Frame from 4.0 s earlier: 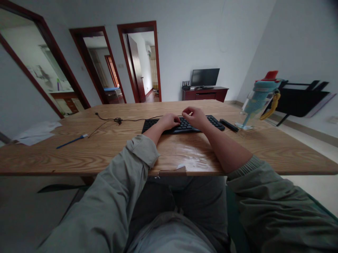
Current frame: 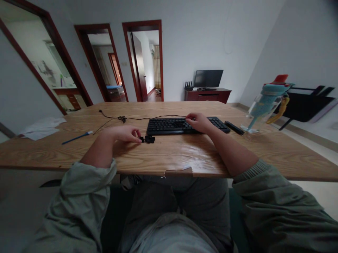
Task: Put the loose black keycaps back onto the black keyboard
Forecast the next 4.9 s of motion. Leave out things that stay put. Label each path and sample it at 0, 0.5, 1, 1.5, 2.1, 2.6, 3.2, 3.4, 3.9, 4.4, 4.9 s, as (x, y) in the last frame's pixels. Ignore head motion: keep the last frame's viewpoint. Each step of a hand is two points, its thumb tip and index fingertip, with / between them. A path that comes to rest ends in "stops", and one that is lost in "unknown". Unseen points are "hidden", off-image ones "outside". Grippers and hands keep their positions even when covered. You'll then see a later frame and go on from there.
pile of black keycaps: (149, 139) (150, 139) (167, 139) (164, 144) stops
left hand: (139, 142)/(140, 139) (150, 146)/(152, 135) (168, 147)/(169, 139) (157, 137)/(156, 136) (160, 140)/(161, 138) (158, 139)/(158, 139) (158, 139)/(159, 138) (157, 139)/(159, 138) (157, 138)/(159, 137) (161, 139)/(159, 141) (161, 138)/(161, 139)
right hand: (186, 121)/(185, 121) (183, 123)/(182, 124) (184, 123)/(183, 124) (179, 132)/(175, 131) (175, 139)/(168, 135) (172, 138)/(160, 133) (174, 139)/(164, 138) (174, 139)/(166, 138) (176, 140)/(169, 134) (172, 139)/(165, 137) (173, 138)/(165, 135)

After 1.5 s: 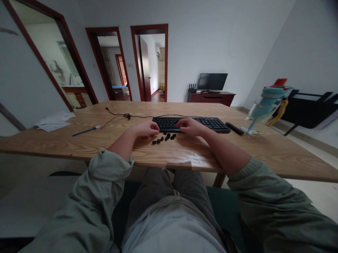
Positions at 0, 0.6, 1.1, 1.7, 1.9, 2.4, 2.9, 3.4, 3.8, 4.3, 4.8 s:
black keycap: (154, 143) (154, 143) (154, 143) (154, 143) (154, 143) (154, 143) (154, 143) (154, 143) (154, 143) (153, 140) (175, 116)
left hand: (159, 134)/(159, 133) (162, 136)/(163, 135) (161, 136)/(161, 135) (161, 135)/(161, 135) (160, 135)/(162, 134) (160, 134)/(162, 134) (163, 135)/(161, 137) (164, 134)/(164, 136) (163, 136)/(163, 136) (154, 141)/(152, 140) (175, 118)/(175, 118)
right hand: (181, 130)/(177, 128) (177, 136)/(171, 132) (174, 135)/(163, 130) (176, 136)/(166, 135) (176, 136)/(168, 135) (178, 137)/(171, 131) (174, 136)/(167, 134) (175, 135)/(167, 132) (173, 136)/(166, 133) (180, 126)/(176, 124) (177, 119)/(176, 118)

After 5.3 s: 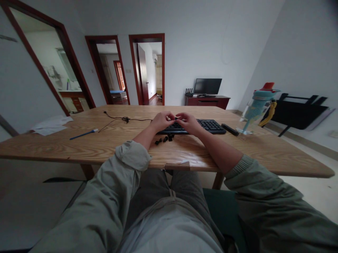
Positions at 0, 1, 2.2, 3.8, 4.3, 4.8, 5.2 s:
black keycap: (175, 118) (179, 120) (174, 125) (177, 124) hidden hidden hidden
left hand: (175, 121)/(174, 120) (177, 121)/(177, 119) (173, 126)/(174, 126) (177, 127)/(178, 129) (169, 126)/(173, 124) (173, 130)/(173, 130) (171, 130)/(174, 131)
right hand: (176, 121)/(176, 117) (181, 119)/(180, 120) (183, 120)/(182, 120) (183, 125)/(182, 125) (183, 124)/(182, 124) (177, 134)/(173, 133) (177, 138)/(175, 136)

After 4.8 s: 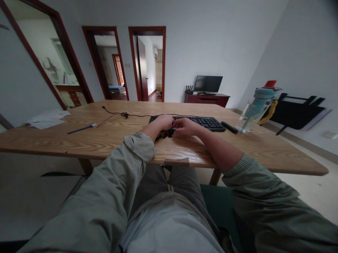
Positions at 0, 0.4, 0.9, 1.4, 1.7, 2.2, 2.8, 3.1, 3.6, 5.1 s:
black keycap: hidden (174, 131) (178, 119) (177, 117) (177, 117) (179, 116) (179, 115) (180, 115) (180, 115) (176, 122)
left hand: (172, 126)/(173, 127) (170, 127)/(174, 127) (176, 123)/(178, 120) (177, 119)/(177, 117) (177, 118)/(178, 116) (177, 117)/(178, 115) (178, 117)/(180, 114) (179, 118)/(180, 114) (179, 117)/(180, 114) (174, 125)/(177, 124)
right hand: (176, 130)/(173, 129) (176, 134)/(174, 133) (180, 121)/(180, 121) (180, 119)/(179, 118) (179, 119)/(179, 119) (179, 118)/(180, 118) stops

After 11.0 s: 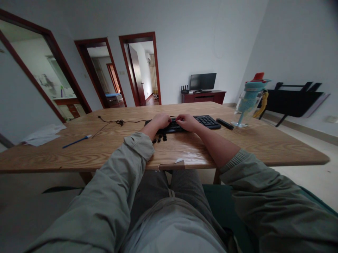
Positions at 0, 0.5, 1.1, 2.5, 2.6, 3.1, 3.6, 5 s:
black keycap: hidden hidden hidden (176, 116) (174, 115) (170, 121) stops
left hand: (169, 122)/(171, 123) (166, 124)/(171, 122) (169, 123)/(172, 122) (175, 116)/(175, 116) (173, 117)/(173, 116) (169, 122)/(170, 122) stops

